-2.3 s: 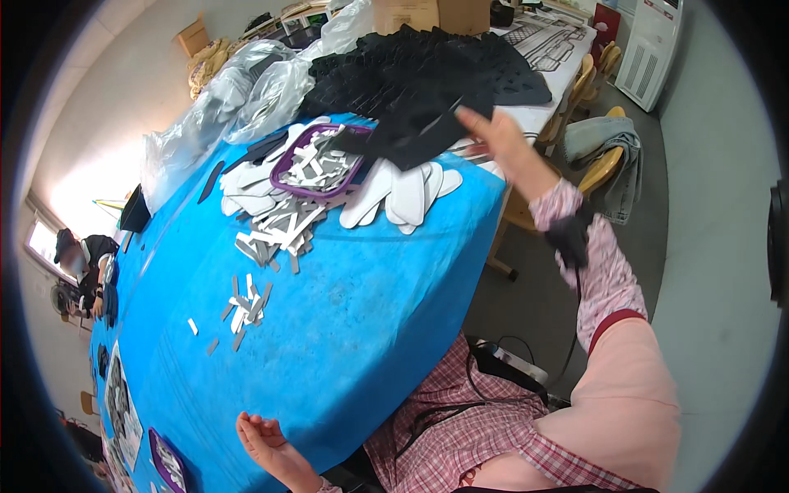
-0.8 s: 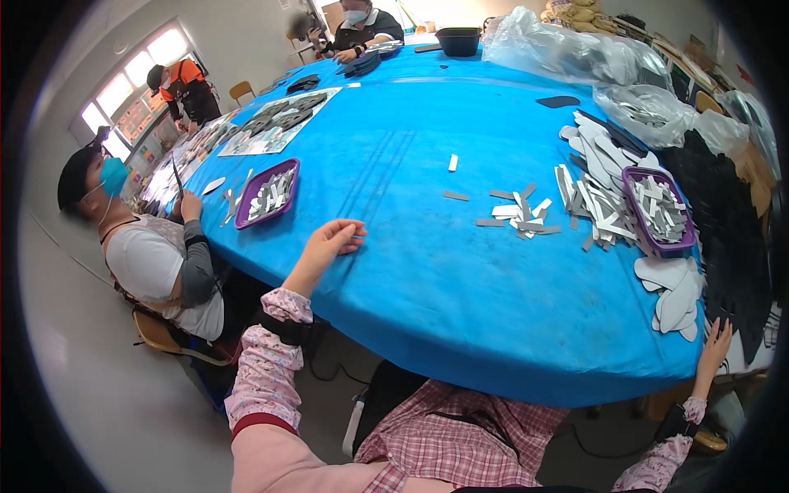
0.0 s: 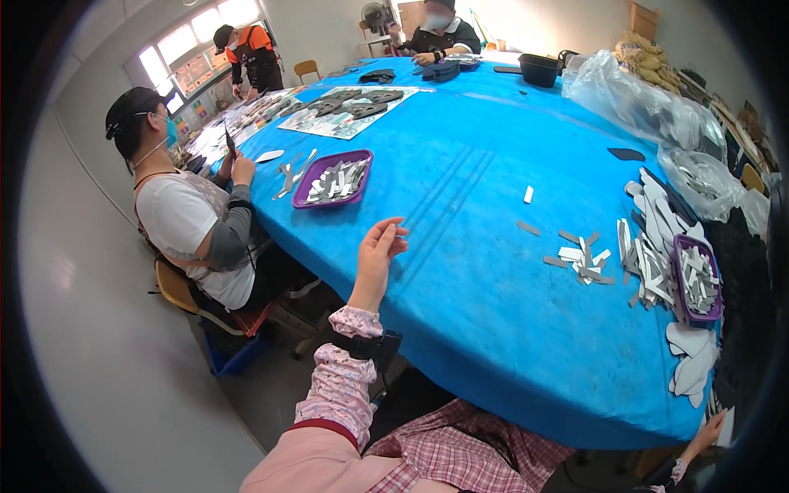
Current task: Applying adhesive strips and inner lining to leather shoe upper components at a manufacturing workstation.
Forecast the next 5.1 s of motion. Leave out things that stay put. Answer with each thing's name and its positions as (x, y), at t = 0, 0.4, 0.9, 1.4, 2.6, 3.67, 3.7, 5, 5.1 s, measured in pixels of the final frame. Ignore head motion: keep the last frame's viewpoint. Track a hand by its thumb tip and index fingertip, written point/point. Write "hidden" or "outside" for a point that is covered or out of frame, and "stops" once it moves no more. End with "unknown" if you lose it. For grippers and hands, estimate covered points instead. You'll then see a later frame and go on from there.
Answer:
left hand: (389, 225)/(398, 220) (362, 214)/(377, 206) (319, 219)/(333, 211) (380, 241)/(387, 239) (367, 241)/(374, 237) (371, 249)/(379, 243) (373, 248)/(380, 242) (367, 256)/(373, 248) (368, 256)/(373, 248)
right hand: (720, 411)/(724, 407) (722, 411)/(721, 411) (722, 412)/(720, 413) (723, 411)/(723, 411) (721, 410)/(708, 421) (529, 167)/(532, 153) (533, 164)/(535, 150) (559, 129)/(571, 116) (560, 129)/(571, 116)

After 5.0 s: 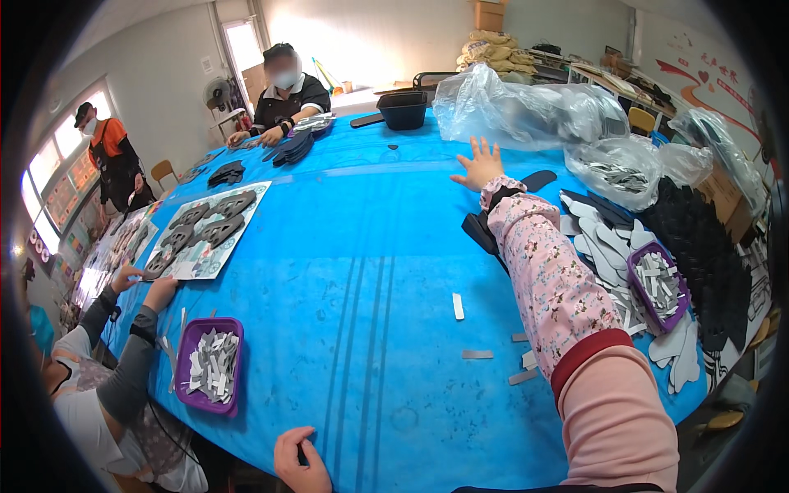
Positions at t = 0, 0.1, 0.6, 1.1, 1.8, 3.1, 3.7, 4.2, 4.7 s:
patterned board with grey shoe uppers: (203, 230) (203, 230) (203, 230) (203, 230) (203, 230) (203, 230) (203, 230) (358, 239) (392, 231)
left hand: (306, 441)/(305, 429) (305, 441)/(305, 428) (306, 443)/(306, 432) (302, 443)/(304, 432) (303, 443)/(305, 433) (308, 430)/(313, 424) (303, 421)/(308, 414) (303, 420)/(308, 415) (311, 421)/(316, 415)
right hand: (450, 177)/(458, 155) (450, 176)/(458, 154) (451, 173)/(461, 154) (448, 170)/(457, 150) (444, 170)/(453, 148) (483, 330)/(476, 300) (481, 276)/(466, 269) (451, 273)/(446, 256) (514, 250)/(505, 219)

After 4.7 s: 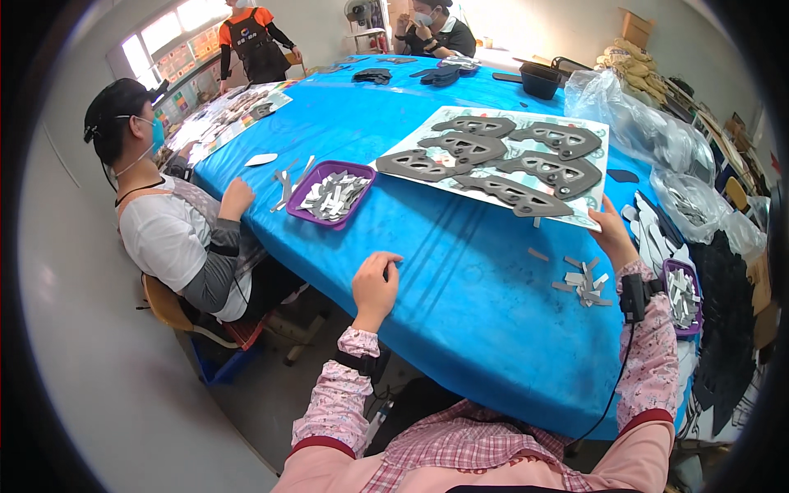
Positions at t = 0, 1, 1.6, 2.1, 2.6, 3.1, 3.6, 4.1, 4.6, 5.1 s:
patterned board with grey shoe uppers: (505, 160) (514, 179) (491, 182) stops
black oblong lining piece: (623, 176) (623, 176) (623, 176) (623, 176) (623, 176) (623, 176) (623, 176) (640, 168) (668, 223) (668, 223)
left hand: (391, 263)/(396, 260) (384, 261)/(390, 257) (380, 262)/(387, 258) (373, 265)/(379, 261) (364, 265)/(371, 261) (369, 269)/(376, 266) (370, 268)/(378, 265) (369, 268)/(376, 264) (361, 263)/(367, 260) (360, 261)/(366, 258)
right hand: (587, 208)/(589, 187) (598, 212)/(595, 204) (599, 167)/(598, 140) (635, 214)/(641, 209) (652, 219)/(657, 221) (596, 191)/(602, 187) (598, 184)/(604, 183) (622, 175)/(631, 164) (629, 246)/(653, 228) (638, 228)/(650, 217)

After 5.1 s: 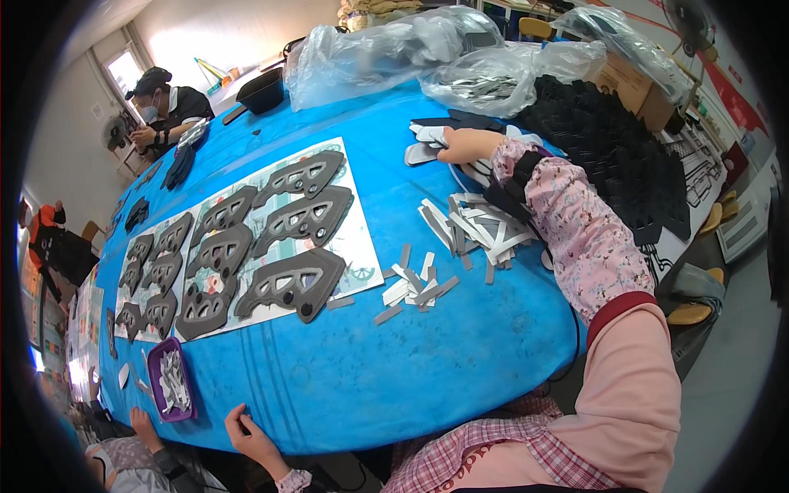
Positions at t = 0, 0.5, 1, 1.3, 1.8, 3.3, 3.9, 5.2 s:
stack of white and black lining pieces: (454, 150) (456, 160) (446, 154) (447, 160) (446, 135) (121, 166) (82, 328) (120, 382)
left hand: (239, 415)/(240, 407) (242, 415)/(243, 407) (245, 416)/(245, 409) (248, 410)/(249, 403) (249, 407)/(250, 400) (254, 393)/(255, 388) (264, 403)/(263, 397) (260, 398)/(260, 390)
right hand: (441, 156)/(448, 130) (466, 171)/(454, 138) (463, 174)/(451, 135) (483, 172)/(460, 126) (469, 143)/(453, 117) (109, 196)/(70, 177) (83, 376)/(58, 367) (236, 198)/(223, 187)

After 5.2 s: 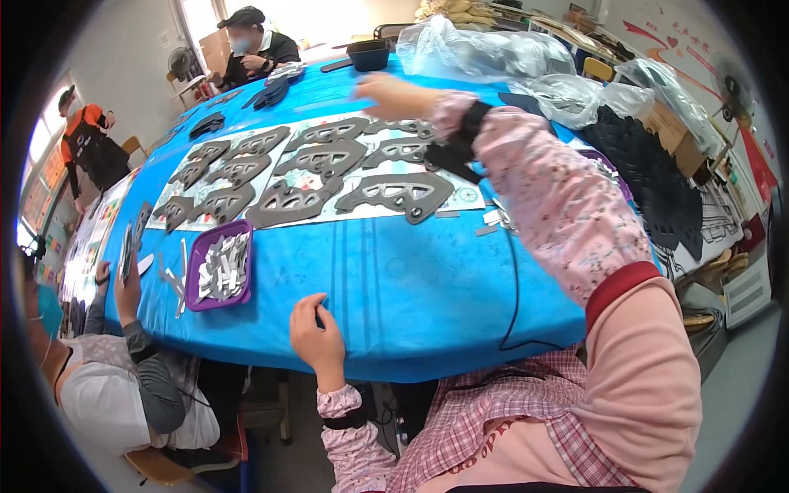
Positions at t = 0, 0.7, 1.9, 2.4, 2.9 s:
grey and black oblong lining piece: hidden (459, 123) (598, 143) (607, 178) (601, 174)
black curved lining piece: hidden hidden (636, 122) (647, 238) (638, 237)
left hand: (319, 304)/(322, 295) (297, 323)/(300, 314) (270, 321)/(272, 313) (272, 312)/(273, 304) (272, 314)/(274, 307)
right hand: (363, 114)/(353, 102) (484, 135)/(487, 129) (643, 142)/(645, 115) (642, 250)/(634, 223) (616, 214)/(609, 191)

